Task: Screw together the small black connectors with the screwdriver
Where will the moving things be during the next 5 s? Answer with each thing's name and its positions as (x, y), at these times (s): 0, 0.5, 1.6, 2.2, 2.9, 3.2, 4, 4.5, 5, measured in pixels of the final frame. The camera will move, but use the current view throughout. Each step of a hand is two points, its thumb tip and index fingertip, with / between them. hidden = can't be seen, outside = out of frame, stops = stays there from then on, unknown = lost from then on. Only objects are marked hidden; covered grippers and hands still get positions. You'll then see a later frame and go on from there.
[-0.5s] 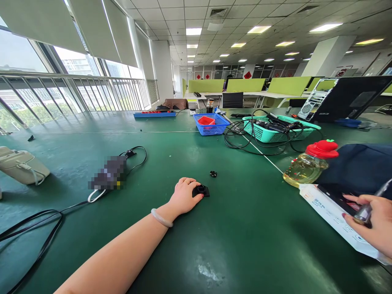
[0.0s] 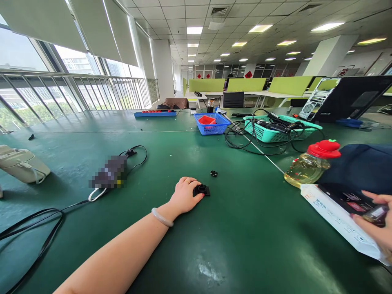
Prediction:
clear-handled screwdriver: hidden hidden (216, 195) (222, 181) (217, 205) (215, 198) (210, 207) (219, 201) (227, 187)
left hand: (202, 194)/(201, 186) (202, 195)/(202, 187) (203, 196)/(202, 187) (204, 197)/(203, 188) (202, 196)/(201, 188) (202, 195)/(201, 187) (198, 193)/(200, 186) (201, 194)/(200, 187) (200, 189)/(202, 179)

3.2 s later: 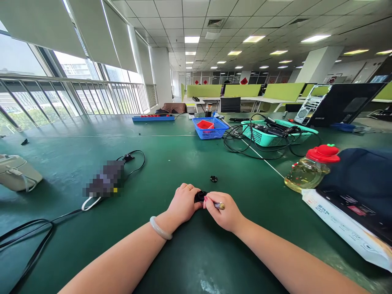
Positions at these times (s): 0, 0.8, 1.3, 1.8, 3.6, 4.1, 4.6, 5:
clear-handled screwdriver: (217, 205) (212, 215) (220, 208) (229, 194) (219, 192) (219, 193) (213, 195) (215, 191)
small round black connector: (213, 179) (213, 179) (213, 179) (213, 179) (213, 179) (213, 179) (206, 198) hidden
left hand: (202, 202)/(201, 193) (198, 200)/(200, 192) (202, 201)/(200, 193) (200, 195)/(202, 184) unknown
right hand: (206, 197)/(208, 211) (203, 207)/(207, 217) (207, 201)/(211, 214) (220, 185)/(217, 198) (216, 198)/(211, 192) (216, 199)/(211, 193) (209, 206)/(206, 195) (212, 199)/(209, 190)

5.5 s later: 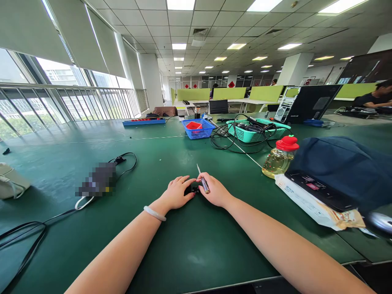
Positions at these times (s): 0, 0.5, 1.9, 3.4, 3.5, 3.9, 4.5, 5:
black connector block: (190, 189) (192, 191) (87, 222) (80, 227) (80, 227) (80, 227) (80, 227) (96, 218)
flat black rectangular cover: hidden hidden (74, 232) hidden (53, 241) hidden hidden hidden
left hand: (194, 194)/(195, 180) (197, 194)/(198, 189) (76, 214)/(81, 211) unknown

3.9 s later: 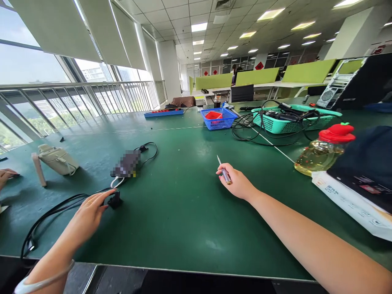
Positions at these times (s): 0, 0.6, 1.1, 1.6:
clear-handled screwdriver: (225, 172) (224, 172) (224, 173) (219, 181)
black connector block: (115, 201) (114, 201) (125, 195) (206, 181)
left hand: (107, 203)/(114, 190) (115, 201)/(114, 191) (127, 195)/(130, 190) (205, 184)/(210, 180)
right hand: (220, 178)/(218, 172) (220, 177)/(219, 172) (220, 178)/(218, 172) (223, 183)/(213, 183)

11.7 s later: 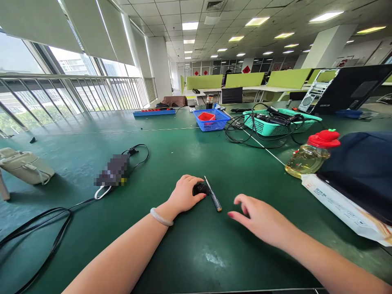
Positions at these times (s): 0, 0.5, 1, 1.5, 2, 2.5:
clear-handled screwdriver: (214, 197) (212, 173) (217, 175) (220, 191) (209, 209) (209, 210)
right hand: (230, 211)/(235, 209) (216, 173)/(218, 179) (227, 168)/(222, 170) (221, 196)/(218, 194) (205, 223)/(208, 216) (204, 216)/(207, 214)

